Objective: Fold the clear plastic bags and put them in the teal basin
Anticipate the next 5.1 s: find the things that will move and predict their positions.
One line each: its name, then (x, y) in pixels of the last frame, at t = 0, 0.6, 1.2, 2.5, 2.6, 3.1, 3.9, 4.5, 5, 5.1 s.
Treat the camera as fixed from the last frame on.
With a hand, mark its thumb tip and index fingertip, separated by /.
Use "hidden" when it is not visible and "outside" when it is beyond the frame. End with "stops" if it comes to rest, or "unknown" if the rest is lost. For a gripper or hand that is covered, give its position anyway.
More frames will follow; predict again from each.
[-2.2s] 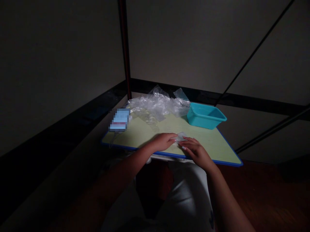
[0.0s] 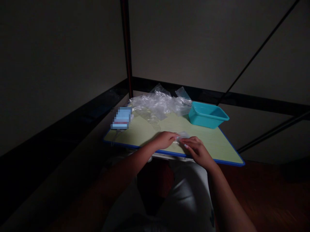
left hand: (177, 138)/(181, 137) (176, 138)/(179, 139) (177, 138)/(178, 140) (175, 138)/(178, 138) (176, 138)/(179, 138) (175, 138)/(180, 137) (172, 138)/(180, 132) (173, 137)/(180, 133) (179, 144)/(184, 140) (179, 147)/(183, 143)
right hand: (186, 146)/(180, 142) (186, 148)/(180, 146) (185, 148)/(179, 144) (187, 137)/(185, 137) (187, 139)/(185, 139) (181, 144)/(182, 139) (182, 154)/(177, 142) (182, 157)/(175, 146) (184, 152)/(181, 140) (182, 153)/(180, 141)

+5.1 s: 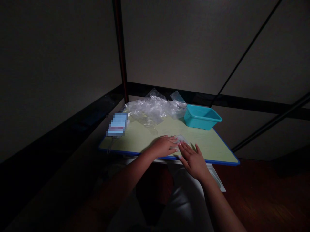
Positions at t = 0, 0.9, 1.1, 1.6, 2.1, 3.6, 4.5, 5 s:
left hand: (177, 150)/(180, 146) (177, 149)/(178, 148) (177, 149)/(178, 148) (176, 150)/(178, 142) (174, 144)/(178, 144) (177, 151)/(179, 148) stops
right hand: (180, 157)/(177, 144) (182, 139)/(188, 141) (183, 137)/(187, 143) (186, 138)/(188, 137) (178, 148)/(177, 145) (188, 139)/(190, 142) (185, 142)/(182, 142) (181, 141)/(178, 143)

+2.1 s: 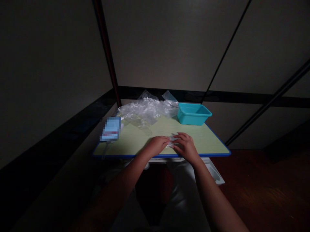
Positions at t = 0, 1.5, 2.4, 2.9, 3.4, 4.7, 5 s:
clear plastic bag: (172, 140) (174, 141) (175, 139) (173, 137) (172, 139) (165, 140) (164, 142)
left hand: (169, 143)/(172, 142) (171, 149)/(173, 146) (171, 148)/(174, 146) (172, 148)/(173, 148) (171, 148)/(173, 149) (162, 149)/(165, 147) (162, 150)/(165, 147)
right hand: (173, 146)/(172, 143) (182, 136)/(184, 139) (179, 140)/(176, 140) (175, 139)/(172, 141) (174, 143)/(170, 135) (174, 148)/(166, 138) (174, 149)/(165, 139)

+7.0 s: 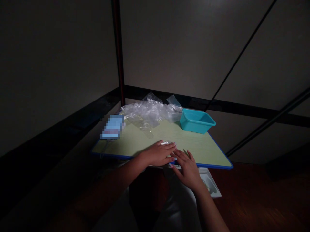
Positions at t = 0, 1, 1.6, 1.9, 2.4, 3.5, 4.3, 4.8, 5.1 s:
left hand: (175, 160)/(178, 149) (171, 153)/(172, 141) (171, 155)/(171, 141) (171, 154)/(175, 142) (171, 154)/(175, 145) (166, 147)/(165, 139) (169, 160)/(174, 154) (168, 160)/(170, 156) (168, 160)/(170, 155)
right hand: (173, 165)/(170, 153) (175, 158)/(173, 147) (170, 157)/(169, 146) (169, 158)/(169, 147) (167, 165)/(166, 154) (167, 167)/(165, 153) (175, 141)/(177, 145) (170, 142)/(175, 144) (171, 144)/(175, 148)

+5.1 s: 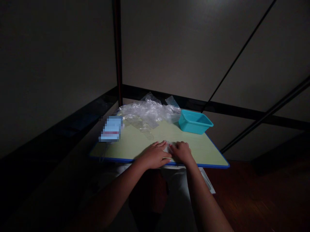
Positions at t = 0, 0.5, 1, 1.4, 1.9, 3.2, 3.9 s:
clear plastic bag: (168, 148) (168, 147) (182, 147) (201, 147) (217, 138) (177, 140) (176, 140)
teal plastic basin: (195, 122) (195, 122) (195, 122) (196, 122) (194, 131) (188, 143) (188, 141)
left hand: (170, 161)/(171, 157) (171, 156)/(171, 155) (181, 126)/(181, 121) (190, 126)/(188, 120) (192, 139)/(185, 136) (174, 152)/(167, 135) (173, 151)/(166, 139)
right hand: (171, 145)/(175, 149) (173, 148)/(174, 150) (187, 145)/(187, 150) (206, 146)/(206, 150) (223, 140)/(223, 143) (177, 137)/(178, 138) (174, 136)/(178, 135)

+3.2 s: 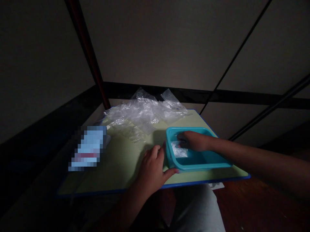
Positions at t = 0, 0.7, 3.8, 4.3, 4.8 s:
teal plastic basin: (195, 152) (195, 150) hidden (201, 124) (201, 124)
clear plastic bag: hidden hidden (141, 124) (141, 124) (147, 130)
left hand: (177, 170)/(166, 145) (175, 169)/(166, 150) (174, 168)/(166, 151) (144, 133)/(136, 125) (149, 123)/(149, 128)

